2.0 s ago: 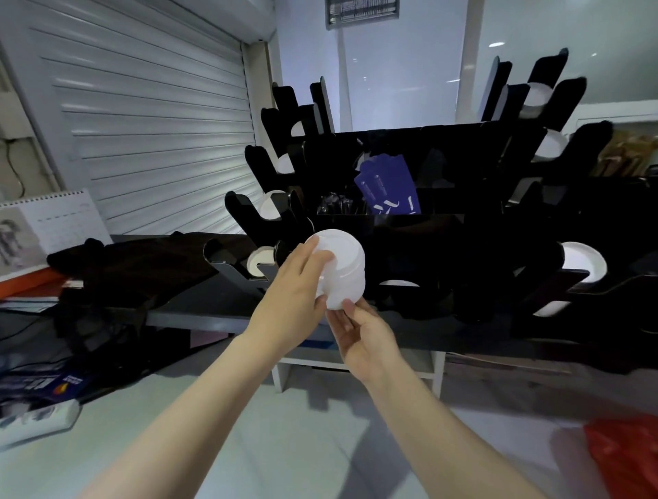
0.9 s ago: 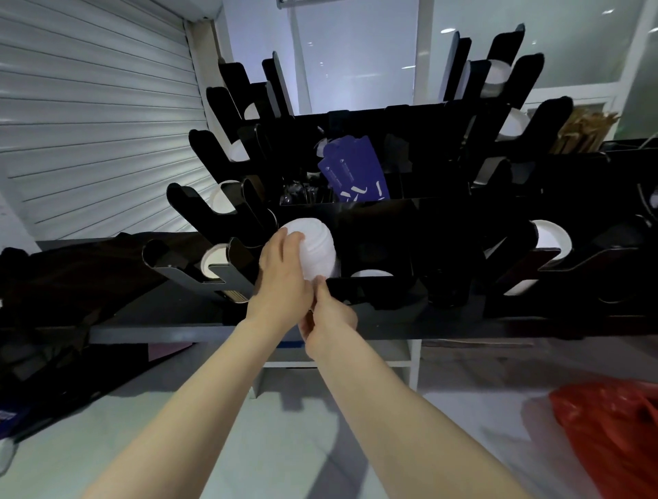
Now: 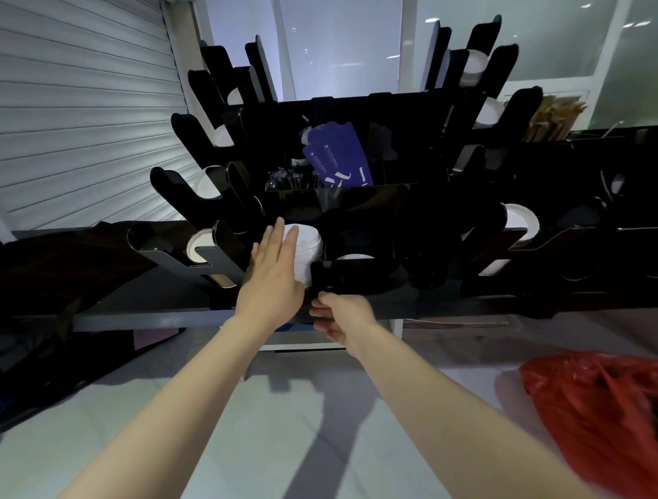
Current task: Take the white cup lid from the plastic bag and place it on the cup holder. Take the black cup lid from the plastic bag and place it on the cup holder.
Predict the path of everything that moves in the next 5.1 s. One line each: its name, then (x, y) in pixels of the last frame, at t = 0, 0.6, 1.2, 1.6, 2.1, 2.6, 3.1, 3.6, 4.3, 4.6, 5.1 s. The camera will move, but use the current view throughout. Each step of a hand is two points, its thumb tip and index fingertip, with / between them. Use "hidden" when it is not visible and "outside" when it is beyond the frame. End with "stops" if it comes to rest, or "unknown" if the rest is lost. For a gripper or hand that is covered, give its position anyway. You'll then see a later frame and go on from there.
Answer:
stack of black cup lids: hidden outside outside outside (646, 401) (642, 412) outside (638, 352) (423, 275) (421, 223) (422, 205)
red plastic bag: (598, 420) (598, 420) (598, 420) outside outside outside outside outside stops
left hand: (289, 277)/(291, 223) (397, 363)/(408, 311) outside/(644, 366) outside/(628, 382) (656, 443)/(606, 369) (655, 459)/(575, 371) (645, 426)/(595, 371) (533, 352)/(522, 336) (400, 278)/(385, 260) (392, 209)/(397, 214) (399, 181)/(411, 196)
right hand: (318, 296)/(309, 306) (445, 356)/(438, 336) outside outside outside/(627, 356) outside/(627, 371) outside (656, 375)/(616, 295) (436, 280)/(434, 247) (401, 267)/(440, 202) (410, 245)/(455, 191)

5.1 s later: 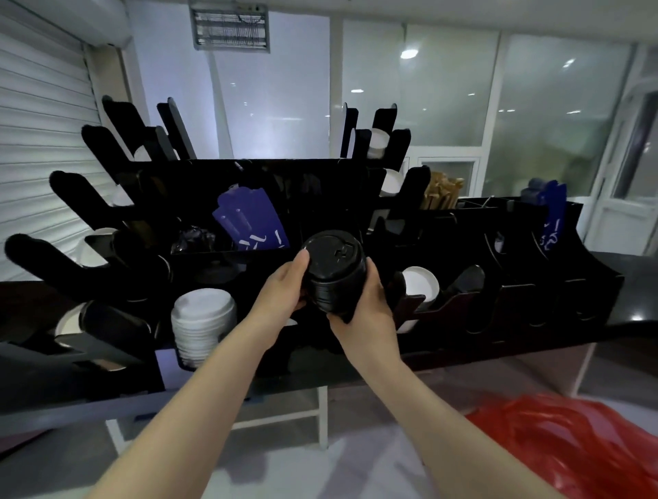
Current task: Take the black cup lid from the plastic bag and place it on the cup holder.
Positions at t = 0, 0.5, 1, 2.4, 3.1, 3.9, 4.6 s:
stack of black cup lids: (334, 272) (331, 273) (336, 276) (333, 300) (342, 305) (344, 302) (338, 304)
left hand: (309, 249)/(324, 261) (302, 247)/(314, 279) (308, 247)/(311, 274) (325, 270)/(328, 257) (339, 295)/(334, 262) (337, 307)/(339, 268) (337, 318)/(340, 274)
right hand: (327, 309)/(365, 256) (329, 311)/(370, 263) (337, 307)/(376, 271) (342, 328)/(343, 271) (375, 371)/(362, 343) (350, 356)/(345, 331) (348, 323)/(356, 275)

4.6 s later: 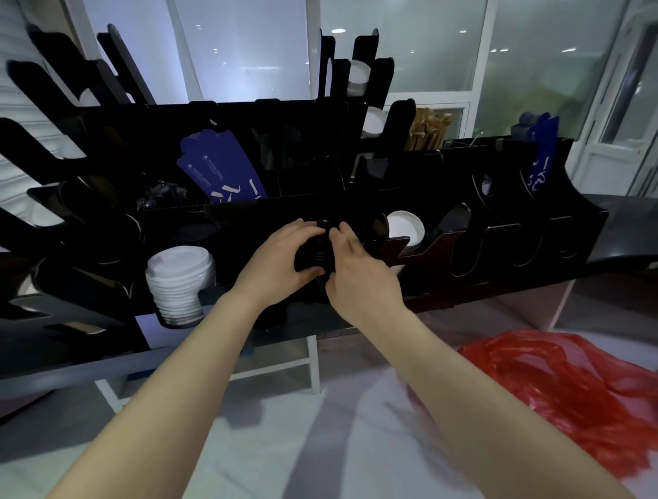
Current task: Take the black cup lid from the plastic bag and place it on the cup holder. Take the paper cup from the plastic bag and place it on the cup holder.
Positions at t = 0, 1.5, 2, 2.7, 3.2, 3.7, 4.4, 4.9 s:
left hand: (321, 268)/(322, 223) (602, 403)/(570, 359) outside outside outside outside outside outside
right hand: (332, 272)/(337, 223) outside outside outside outside outside outside outside

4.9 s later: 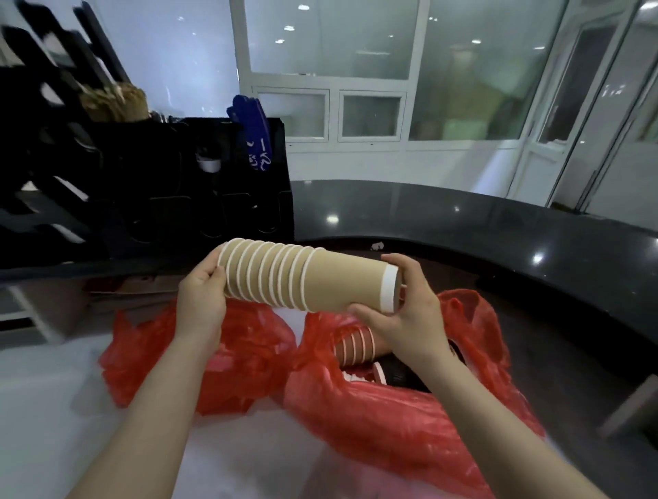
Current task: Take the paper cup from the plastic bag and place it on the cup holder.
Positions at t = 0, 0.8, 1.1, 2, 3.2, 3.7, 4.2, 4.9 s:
tall stack of tan paper cups: (311, 278) (3, 175) outside outside outside outside outside outside
left hand: (221, 264)/(235, 241) outside outside outside outside outside outside outside
right hand: (347, 308)/(381, 256) outside/(4, 162) outside outside outside outside outside outside

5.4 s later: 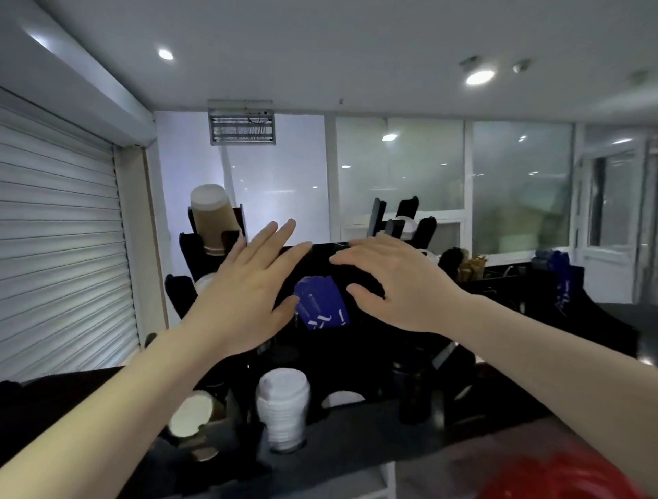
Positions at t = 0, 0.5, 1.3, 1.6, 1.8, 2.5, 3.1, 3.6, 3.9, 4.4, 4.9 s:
stack of black ribbed paper cups: hidden outside outside outside outside outside outside outside outside outside (596, 452)
left hand: (295, 295)/(308, 238) outside/(651, 301) outside outside outside outside outside outside outside outside outside
right hand: (351, 287)/(334, 261) outside outside outside outside outside outside outside outside outside outside/(556, 425)

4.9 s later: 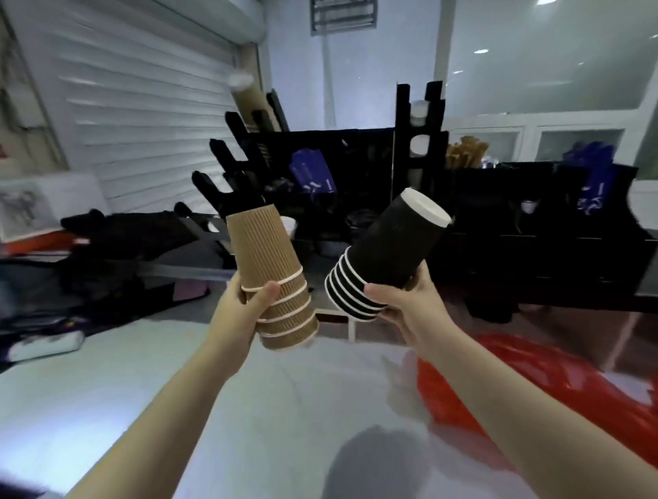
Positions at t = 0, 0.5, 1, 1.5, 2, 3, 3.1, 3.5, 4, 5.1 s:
stack of brown ribbed paper cups: (270, 277) (146, 200) (179, 175) (198, 190) (195, 205) (201, 207) stops
stack of black ribbed paper cups: (387, 255) (263, 182) (233, 128) (235, 126) (231, 133) (221, 145) (222, 146) (217, 168) stops
left hand: (278, 282)/(273, 264) (154, 212)/(154, 191) (191, 196)/(180, 171) (199, 209)/(202, 183) (197, 206)/(196, 171) (185, 193)/(180, 162) (185, 192)/(179, 161) (182, 189)/(176, 158) (181, 194)/(179, 164) (167, 227)/(168, 194)
right hand: (362, 298)/(386, 246) (245, 220)/(268, 172) (221, 157)/(245, 124) (223, 153)/(257, 125) (219, 158)/(255, 128) (220, 172)/(240, 140) (222, 174)/(240, 138) (206, 166)/(205, 125) (182, 176)/(192, 158) (195, 231)/(192, 188)

